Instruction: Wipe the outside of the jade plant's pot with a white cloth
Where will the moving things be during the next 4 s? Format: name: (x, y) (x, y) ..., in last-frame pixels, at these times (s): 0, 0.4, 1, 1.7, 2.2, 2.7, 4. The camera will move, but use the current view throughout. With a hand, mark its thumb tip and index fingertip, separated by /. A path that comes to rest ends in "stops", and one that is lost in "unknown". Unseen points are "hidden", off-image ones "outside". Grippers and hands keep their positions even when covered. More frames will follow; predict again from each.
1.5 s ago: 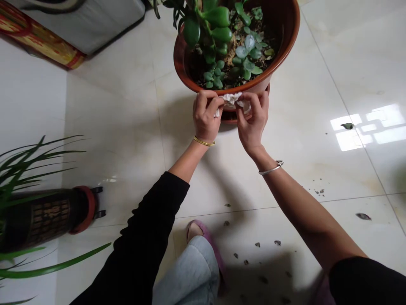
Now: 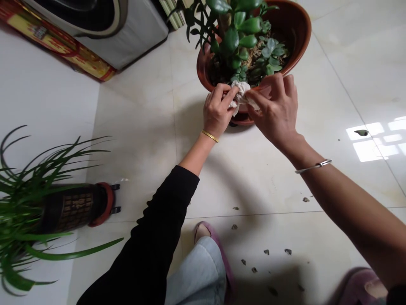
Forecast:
white cloth: (240, 93) (260, 88) (224, 99) (257, 90) (220, 85) (221, 90) (274, 103)
red-brown pot with jade plant: (252, 53) (255, 50) (253, 50) (255, 42) (252, 42) (251, 42) (260, 63)
left hand: (237, 98)/(237, 89) (256, 89)/(262, 87) (220, 96)/(224, 88) (252, 81)/(258, 78) (219, 82)/(223, 77) (222, 80)/(221, 83) (267, 106)/(268, 103)
right hand: (250, 100)/(244, 93) (269, 89)/(255, 81) (214, 98)/(213, 81) (267, 76)/(255, 80) (225, 83)/(221, 82) (227, 77)/(224, 81) (280, 109)/(270, 101)

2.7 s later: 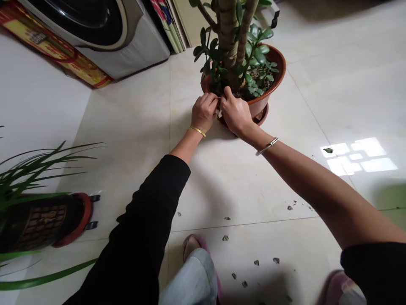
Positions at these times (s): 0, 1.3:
white cloth: (219, 110) (262, 124)
red-brown pot with jade plant: (244, 78) (252, 94)
left hand: (221, 102)/(219, 105) (257, 126)/(258, 123)
right hand: (226, 101)/(222, 103) (267, 129)/(259, 122)

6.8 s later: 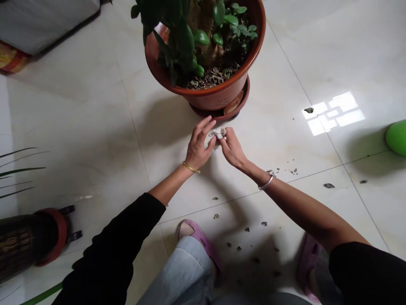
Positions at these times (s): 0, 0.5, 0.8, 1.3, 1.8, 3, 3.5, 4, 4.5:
white cloth: (217, 136) (248, 126) (239, 128) (236, 133) (232, 132) (229, 133) (238, 119) (230, 116) (231, 115)
left hand: (218, 137)/(217, 126) (220, 125)/(219, 126) (213, 119)/(211, 123) (209, 113)/(211, 120) (201, 111)/(216, 114) (200, 121)/(215, 124) (221, 131)/(227, 120) (224, 119)/(229, 118) (224, 119)/(229, 117)
right hand: (216, 134)/(221, 139) (250, 125)/(255, 119) (257, 125)/(259, 120) (262, 113)/(252, 121) (259, 130)/(255, 123) (255, 127)/(260, 125) (244, 120)/(248, 108) (235, 116)/(226, 108) (243, 106)/(233, 104)

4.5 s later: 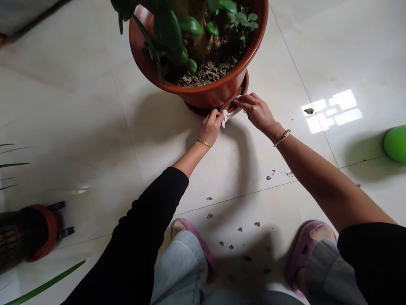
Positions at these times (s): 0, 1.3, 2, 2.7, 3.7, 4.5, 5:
white cloth: (228, 114) (214, 119) (239, 109) (234, 114) (214, 122) (236, 111) (234, 112)
red-brown pot with jade plant: (200, 41) (200, 48) (209, 45) (205, 46) (205, 44) (214, 47) (213, 43)
left hand: (220, 118)/(226, 116) (208, 118)/(212, 121) (229, 113)/(233, 114) (225, 114)/(228, 115) (210, 115)/(214, 119) (225, 113)/(231, 111) (222, 114)/(228, 111)
right hand: (240, 105)/(231, 102) (227, 115)/(218, 113) (246, 99)/(236, 95) (244, 101)/(235, 99) (218, 117)/(214, 119) (243, 102)/(235, 106) (246, 99)/(239, 102)

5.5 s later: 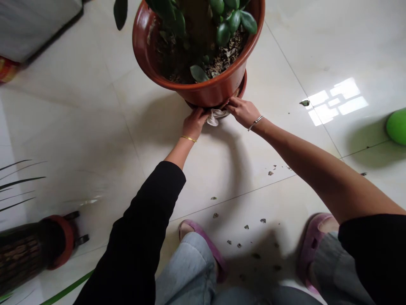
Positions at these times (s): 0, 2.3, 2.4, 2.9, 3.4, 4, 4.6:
white cloth: (216, 116) (220, 115) (224, 114) (219, 102) (209, 92) (219, 108) (200, 122)
left hand: (206, 115)/(212, 112) (214, 122)/(212, 117) (218, 122)/(216, 117) (208, 111)/(207, 105) unknown
right hand: (230, 107)/(225, 109) (221, 120)/(220, 109) (231, 112)/(230, 102) (212, 108)/(214, 94) (216, 94)/(217, 74) (229, 109)/(227, 101) (214, 125)/(224, 124)

